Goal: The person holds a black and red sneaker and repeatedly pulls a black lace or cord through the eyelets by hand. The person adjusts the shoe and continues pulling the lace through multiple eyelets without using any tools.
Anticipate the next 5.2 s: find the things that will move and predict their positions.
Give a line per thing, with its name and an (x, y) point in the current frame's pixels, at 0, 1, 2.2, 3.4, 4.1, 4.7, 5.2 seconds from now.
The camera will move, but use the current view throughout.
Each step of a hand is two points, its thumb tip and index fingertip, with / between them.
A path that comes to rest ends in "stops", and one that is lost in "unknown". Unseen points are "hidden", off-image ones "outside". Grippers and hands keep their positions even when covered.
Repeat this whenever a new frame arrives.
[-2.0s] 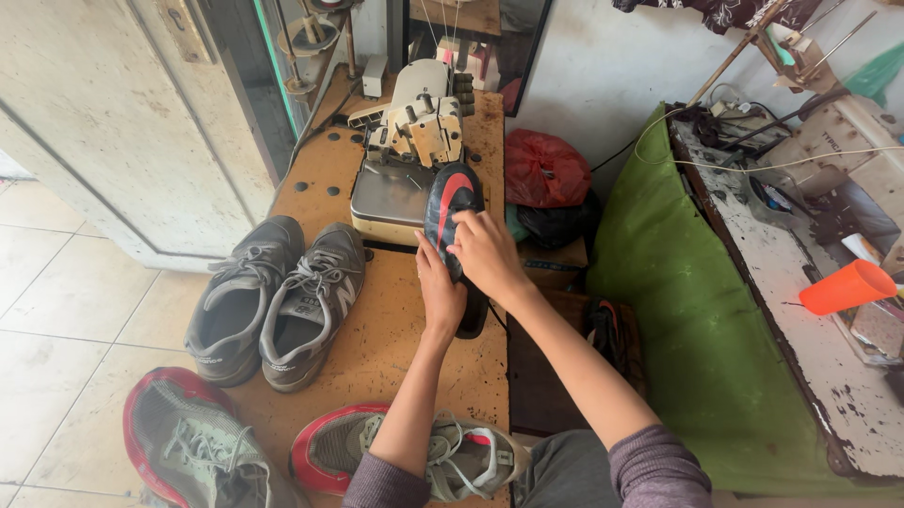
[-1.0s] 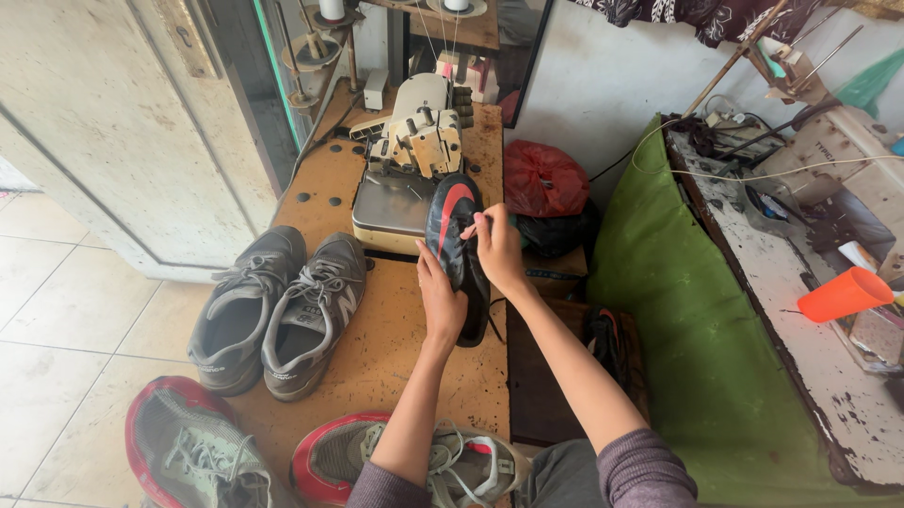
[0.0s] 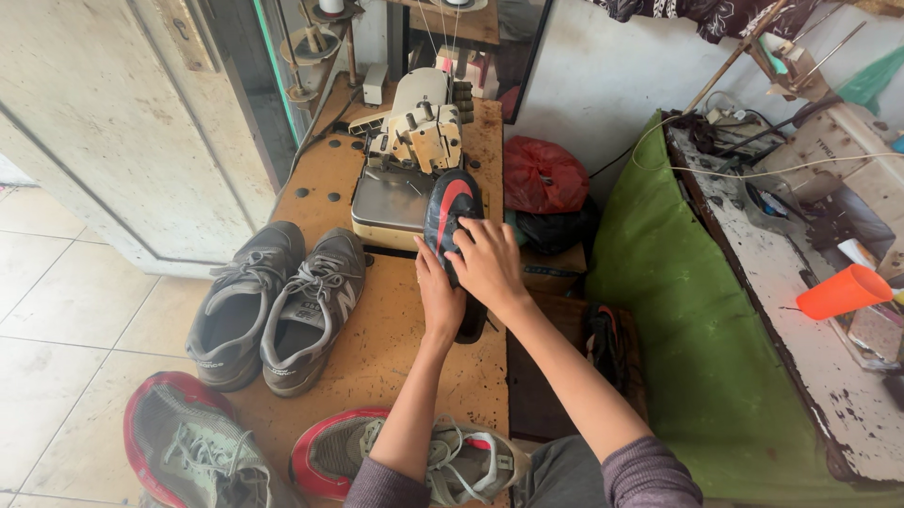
black shoelace: (492, 322) (460, 240) (462, 248) (466, 250) (469, 245) (475, 235) (472, 247)
right hand: (453, 251)/(461, 239) (456, 234)/(465, 231) (456, 217)/(466, 219) (468, 236)/(476, 239) (471, 225)/(482, 224) (483, 224)/(489, 223) (477, 235)/(486, 232)

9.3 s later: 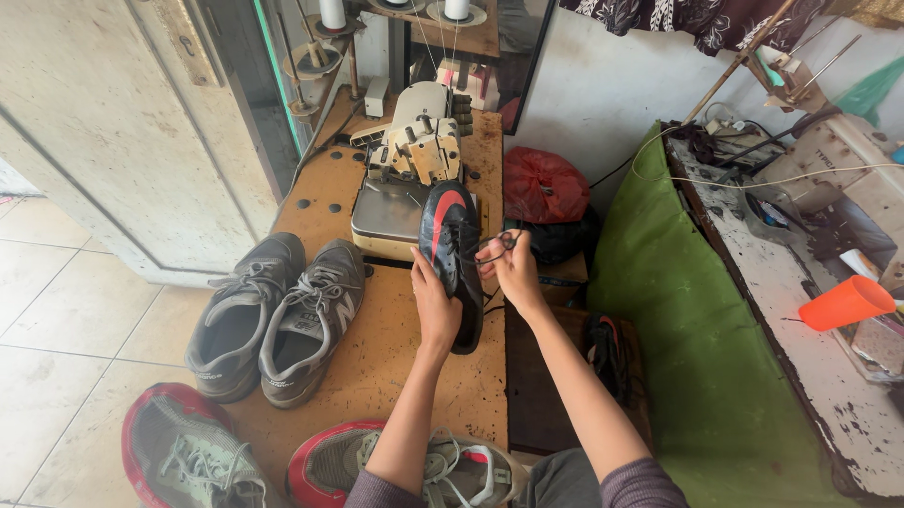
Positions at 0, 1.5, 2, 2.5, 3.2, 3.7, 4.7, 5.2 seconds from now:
black shoelace: (484, 254) (491, 312) (465, 247) (491, 323) (490, 323) (491, 307) (494, 325) (494, 320)
right hand: (491, 242)/(497, 238) (446, 250)/(447, 246) (467, 236)/(460, 235) (431, 250)/(441, 238) (434, 250)/(441, 241) (456, 232)/(466, 217) (440, 245)/(448, 239) (454, 245)/(460, 235)

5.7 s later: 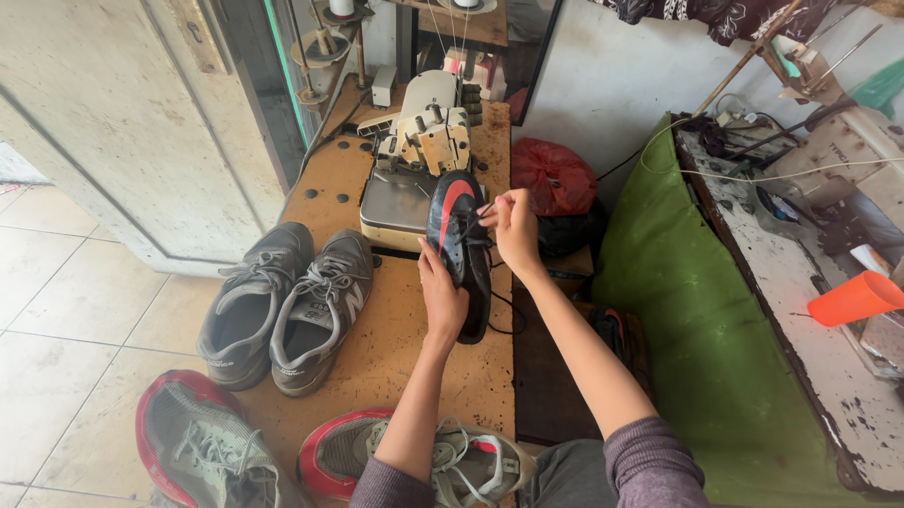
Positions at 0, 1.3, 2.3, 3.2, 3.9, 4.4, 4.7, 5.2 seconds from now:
black shoelace: (479, 236) (497, 326) (503, 304) (502, 307) (506, 309) (489, 247) (503, 301) (491, 266)
right hand: (496, 197)/(499, 199) (451, 237)/(461, 230) (460, 233)/(460, 231) (446, 232)/(454, 217) (458, 233)/(466, 220) (486, 201)/(486, 204) (457, 237)/(467, 227) (478, 209)/(484, 202)

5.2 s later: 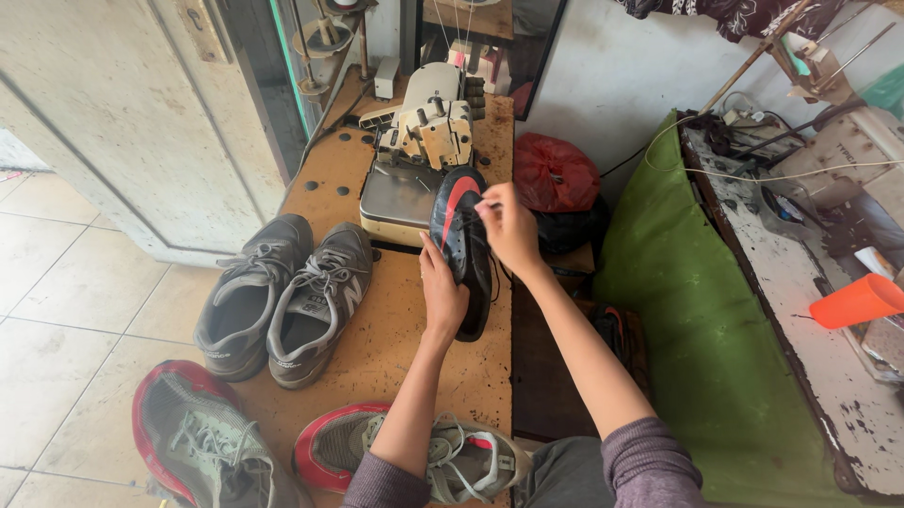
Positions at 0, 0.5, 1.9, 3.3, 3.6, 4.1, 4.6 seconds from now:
black shoelace: (492, 262) (495, 292) (463, 232) (495, 237) (501, 275) (465, 229) (464, 252)
right hand: (479, 205)/(485, 197) (454, 227)/(464, 224) (454, 227)/(465, 219) (506, 177)/(494, 191) (462, 230)/(469, 222) (457, 197)/(467, 196) (478, 248)/(486, 244)

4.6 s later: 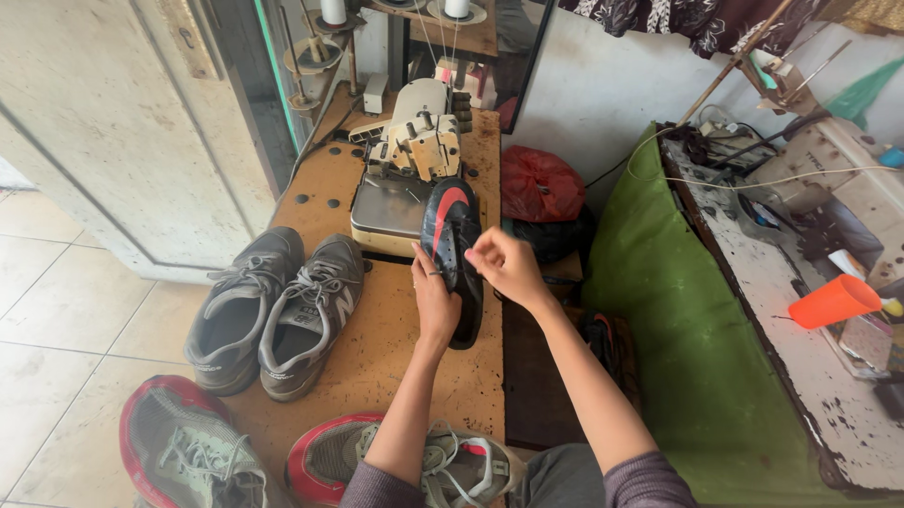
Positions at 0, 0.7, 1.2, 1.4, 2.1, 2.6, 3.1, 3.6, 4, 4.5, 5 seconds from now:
black shoelace: (455, 260) (485, 294) (490, 285) (489, 278) (488, 306) (484, 269) (494, 219) (478, 249) (486, 270) (483, 302) (497, 356)
left hand: (446, 293)/(410, 244) (447, 294)/(411, 244) (446, 294)/(409, 244) (446, 294)/(410, 244) (446, 292)/(411, 242) (448, 293)/(412, 242) (448, 295)/(411, 243) (448, 293)/(413, 243) (449, 294)/(412, 243) (448, 295)/(411, 243) (453, 290)/(460, 235)
right hand: (468, 255)/(476, 251) (463, 243)/(476, 240) (465, 229)/(468, 228) (472, 229)/(474, 225) (460, 229)/(472, 230) (474, 235)/(485, 245) (546, 184)/(539, 200) (468, 246)/(474, 233) (488, 279)/(493, 274) (511, 359)/(503, 343) (469, 241)/(474, 236)

